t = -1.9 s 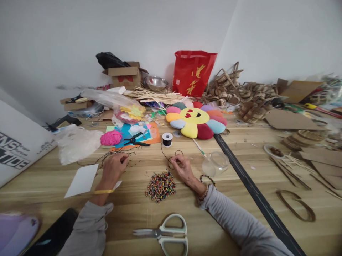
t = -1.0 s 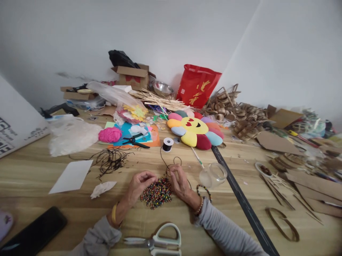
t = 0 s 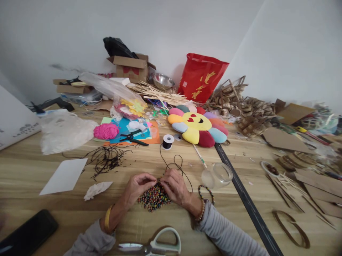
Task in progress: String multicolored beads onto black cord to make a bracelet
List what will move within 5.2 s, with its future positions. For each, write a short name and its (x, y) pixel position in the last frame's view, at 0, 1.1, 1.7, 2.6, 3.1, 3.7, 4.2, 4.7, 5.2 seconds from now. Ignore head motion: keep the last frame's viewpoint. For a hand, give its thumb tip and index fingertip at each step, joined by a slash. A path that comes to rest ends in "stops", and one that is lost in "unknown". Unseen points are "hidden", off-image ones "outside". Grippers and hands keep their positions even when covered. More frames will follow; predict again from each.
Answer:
small bead: (157, 181) (157, 182) (157, 182) (158, 182) (167, 170) hidden hidden hidden hidden
left hand: (157, 184)/(155, 182) (156, 185)/(154, 183) (157, 186)/(155, 184) (156, 184)/(154, 187) (155, 182)/(151, 182) (157, 182)/(154, 181) (160, 175)/(160, 176) (164, 172)/(163, 177) (156, 179)/(155, 177)
right hand: (163, 183)/(160, 184) (162, 185)/(159, 185) (161, 186)/(158, 186) (162, 183)/(160, 183) (173, 176)/(167, 168) (161, 183)/(158, 183) (168, 174)/(166, 175) (170, 173)/(168, 176) (165, 176)/(163, 179)

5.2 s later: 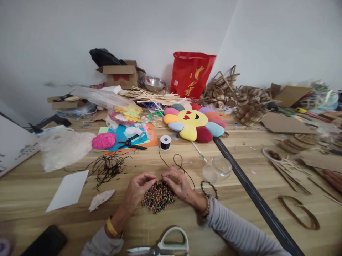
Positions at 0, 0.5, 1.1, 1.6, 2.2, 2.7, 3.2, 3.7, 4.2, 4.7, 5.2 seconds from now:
small bead: (157, 178) (157, 181) (157, 181) (158, 182) (159, 184) (162, 182) (170, 173) hidden hidden hidden hidden
left hand: (156, 181)/(155, 180) (155, 184)/(154, 182) (156, 184)/(155, 182) (156, 185)/(156, 182) (159, 187)/(156, 185) (158, 185)/(155, 187) (155, 181)/(153, 183) (159, 184)/(156, 184) (162, 177)/(161, 178) (167, 176)/(168, 177) (161, 177)/(162, 178)
right hand: (164, 178)/(163, 181) (162, 182)/(161, 185) (163, 182)/(162, 186) (163, 182)/(162, 186) (162, 186)/(160, 187) (165, 184)/(164, 184) (174, 176)/(170, 174) (160, 189)/(159, 184) (166, 177)/(165, 180) (176, 162)/(176, 165) (175, 167)/(175, 168)

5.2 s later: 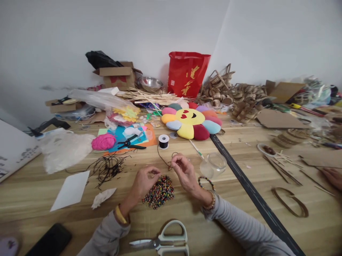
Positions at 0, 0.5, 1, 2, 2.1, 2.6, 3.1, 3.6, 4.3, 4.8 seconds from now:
small bead: (160, 174) (153, 182) (154, 185) stops
left hand: (160, 175)/(161, 176) (154, 187)/(152, 185) stops
right hand: (172, 164)/(172, 165) (160, 186)/(157, 185) (161, 185)/(159, 187) stops

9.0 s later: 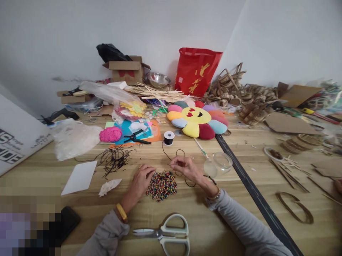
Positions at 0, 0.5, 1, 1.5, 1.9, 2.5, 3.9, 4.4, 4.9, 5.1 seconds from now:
small bead: hidden (155, 170) (158, 174) (161, 176) (161, 177) (161, 177) (162, 180) (163, 181) (174, 164) hidden
left hand: (154, 171)/(157, 171) (155, 171)/(157, 173) (158, 176)/(158, 176) (160, 179)/(160, 178) (161, 179)/(160, 179) (161, 180)/(161, 180) (162, 182)/(160, 181) (162, 182)/(160, 184) (157, 176)/(154, 179) (154, 176)/(151, 179)
right hand: (170, 166)/(172, 167) (174, 163)/(175, 165) (171, 171)/(170, 174) (167, 180)/(166, 181) (166, 180)/(165, 181) (166, 180)/(165, 180) (165, 181)/(164, 182) (164, 185)/(162, 182) (175, 167)/(174, 166) (176, 169)/(174, 166)

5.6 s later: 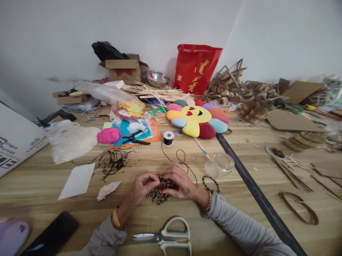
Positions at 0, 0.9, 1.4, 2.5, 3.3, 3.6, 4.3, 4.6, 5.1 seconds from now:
small bead: hidden hidden hidden hidden (153, 173) (157, 176) (161, 181) stops
left hand: (160, 183)/(157, 185) (154, 185)/(153, 186) (144, 195)/(146, 196) (147, 182)/(149, 185) (154, 173)/(154, 175) (158, 178)/(157, 178) (161, 184)/(158, 183) stops
right hand: (163, 192)/(164, 181) (167, 181)/(164, 183) (166, 179)/(165, 180) (166, 178)/(164, 177) (168, 174)/(166, 175) (168, 178)/(166, 179) (166, 182)/(164, 183) stops

